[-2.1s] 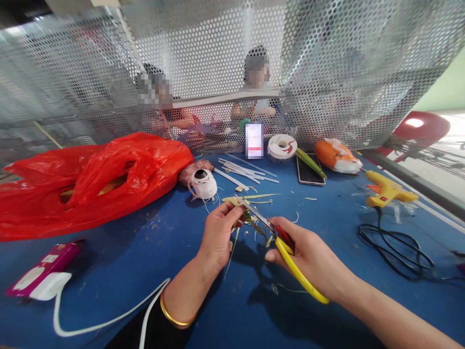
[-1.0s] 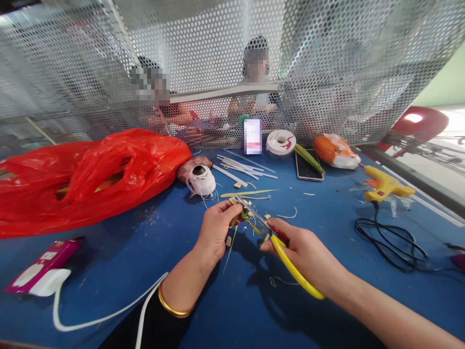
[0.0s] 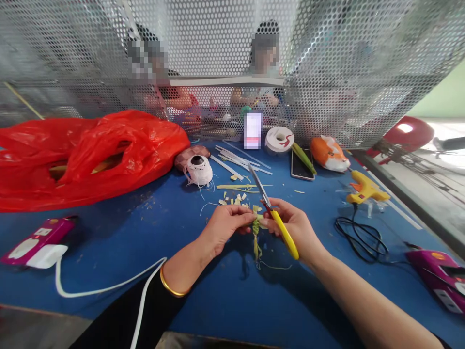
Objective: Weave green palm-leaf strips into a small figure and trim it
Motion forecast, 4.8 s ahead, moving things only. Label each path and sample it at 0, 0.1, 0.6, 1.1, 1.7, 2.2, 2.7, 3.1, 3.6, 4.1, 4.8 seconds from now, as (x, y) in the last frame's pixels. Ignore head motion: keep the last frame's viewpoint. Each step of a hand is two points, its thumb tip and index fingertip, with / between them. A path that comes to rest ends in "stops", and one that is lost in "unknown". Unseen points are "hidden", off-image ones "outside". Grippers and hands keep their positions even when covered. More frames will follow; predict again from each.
yellow and red handled scissors: (273, 212) (273, 213) (270, 214) (269, 214) (276, 204) (277, 208) (284, 204) (276, 222) (272, 222) stops
woven green palm-leaf figure: (256, 226) (257, 227) (260, 230) (261, 230) (258, 215) (258, 219) (245, 202) (220, 185) stops
left hand: (258, 215)/(254, 216) (260, 216)/(255, 217) (262, 221)/(257, 218) (262, 223)/(257, 221) (262, 218)/(258, 215) (263, 220)/(260, 218) (249, 204)/(249, 201) (221, 184)/(221, 185) stops
right hand: (259, 223)/(262, 204) (258, 223)/(261, 204) (257, 226)/(259, 205) (257, 226)/(260, 206) (264, 215)/(267, 198) (261, 219)/(267, 201) (269, 216)/(272, 195) (266, 233)/(261, 214) (262, 233)/(258, 211) (262, 233)/(256, 212) (260, 241)/(257, 213)

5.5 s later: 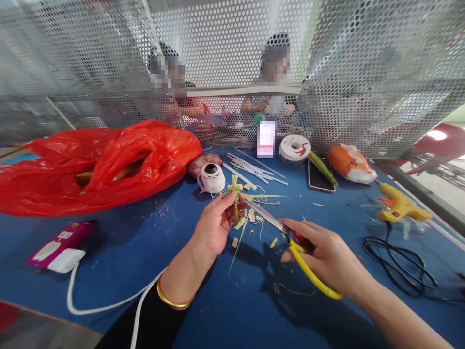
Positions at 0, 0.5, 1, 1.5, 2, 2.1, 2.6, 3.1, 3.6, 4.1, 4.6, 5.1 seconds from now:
yellow and red handled scissors: (290, 239) (290, 239) (290, 239) (292, 243) (296, 228) (296, 229) (304, 226) (314, 223) (294, 251) (293, 248) (289, 251) (288, 252)
woven green palm-leaf figure: (236, 195) (236, 195) (236, 196) (235, 196) (261, 215) (264, 220) (271, 227) (250, 203) (235, 193) (242, 196) (237, 196) (237, 196)
left hand: (237, 195)/(238, 194) (237, 195)/(238, 195) (239, 195)/(239, 194) (236, 193)/(236, 193) (268, 219)/(263, 216) (274, 225)/(269, 222) (275, 224)/(273, 228) (246, 198)/(244, 201) (228, 188)/(229, 192) (234, 192)/(235, 196) (231, 191)/(231, 195) (236, 193)/(231, 195)
right hand: (280, 251)/(277, 224) (280, 249)/(277, 223) (281, 250)/(277, 222) (280, 257)/(276, 226) (277, 241)/(280, 216) (277, 240)/(280, 219) (283, 234)/(284, 217) (307, 229)/(293, 210) (294, 261)/(272, 252) (299, 250)/(273, 244) (291, 254)/(272, 245) (287, 257)/(268, 247)

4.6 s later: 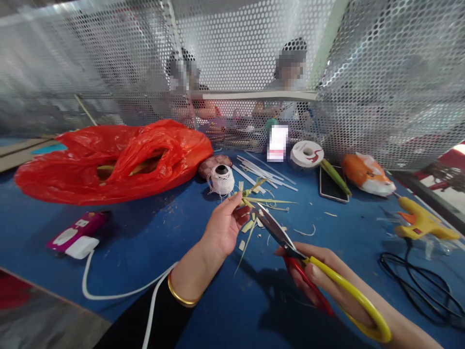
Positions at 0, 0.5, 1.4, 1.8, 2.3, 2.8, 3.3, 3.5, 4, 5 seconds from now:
left hand: (242, 192)/(241, 196) (247, 195)/(241, 197) (252, 197)/(246, 199) (250, 196)/(245, 199) (248, 194)/(243, 198) (248, 194)/(241, 197) (245, 193)/(240, 196) (246, 193)/(240, 196) (250, 196)/(244, 199) (250, 197)/(244, 199)
right hand: (303, 261)/(280, 251) (298, 264)/(276, 252) (288, 260)/(281, 266) (287, 266)/(282, 274) (301, 287)/(281, 271) (278, 277)/(280, 270) (274, 278)/(278, 262) (274, 274)/(276, 249) (275, 271)/(275, 243) (277, 266)/(276, 244)

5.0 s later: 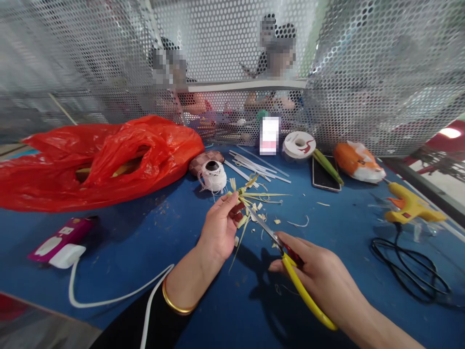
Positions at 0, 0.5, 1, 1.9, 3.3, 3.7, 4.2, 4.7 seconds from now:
yellow and red handled scissors: (284, 253) (284, 256) (287, 241) (294, 240) stops
woven green palm-leaf figure: (242, 193) (235, 190) (254, 203) (283, 238) (272, 239) (270, 237) stops
left hand: (240, 193)/(235, 195) (234, 189)/(230, 191) (258, 205)/(249, 208) (287, 234)/(281, 230) (287, 242)/(280, 243) (282, 230)/(276, 234) stops
right hand: (270, 261)/(270, 238) (271, 270)/(270, 242) (293, 247)/(297, 244) (289, 232)/(290, 239) (281, 232)/(287, 247) (281, 235)/(284, 241) (281, 232)/(285, 242) (278, 235)/(282, 244)

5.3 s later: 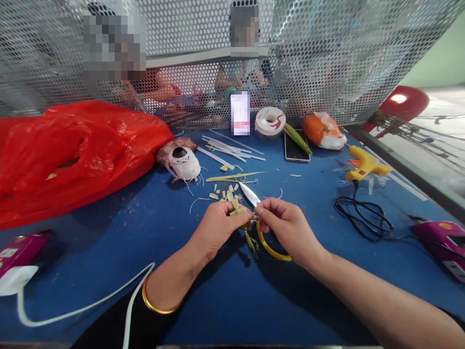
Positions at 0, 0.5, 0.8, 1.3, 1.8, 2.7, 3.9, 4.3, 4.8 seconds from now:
woven green palm-leaf figure: (243, 215) (245, 215) (247, 214) (254, 216) (257, 213) (258, 215) (259, 213) (258, 215) (260, 212)
left hand: (256, 212)/(253, 218) (256, 206)/(251, 216) (253, 205)/(254, 204) (258, 207)/(253, 214) stops
right hand: (254, 206)/(258, 217) (252, 207)/(256, 214) (256, 203)/(259, 211) (244, 220)/(250, 213) (256, 208)/(260, 209) (256, 210)/(262, 207) (255, 208)/(264, 208) (250, 211)/(261, 209) (254, 208)/(263, 208)

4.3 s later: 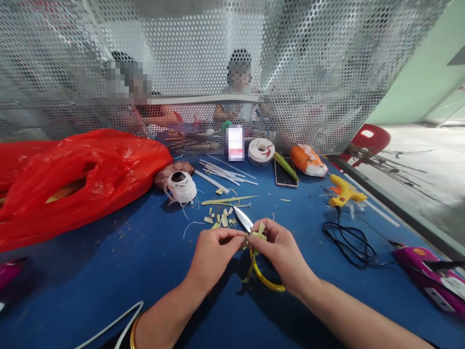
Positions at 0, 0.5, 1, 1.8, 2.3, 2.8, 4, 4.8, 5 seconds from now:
woven green palm-leaf figure: (252, 241) (254, 237) (255, 238) (254, 240) (253, 242) (252, 242) (249, 238) (243, 232) (243, 233)
left hand: (246, 237)/(249, 236) (248, 239)/(247, 239) (250, 242)/(248, 243) (248, 237)/(245, 239) (253, 239)/(246, 239) (254, 239)/(248, 241) (247, 226)/(248, 238) (241, 224)/(240, 226) (242, 225)/(240, 227)
right hand: (245, 237)/(255, 235) (248, 234)/(257, 233) (252, 232)/(257, 231) (252, 227)/(253, 228) (250, 231)/(251, 230) stops

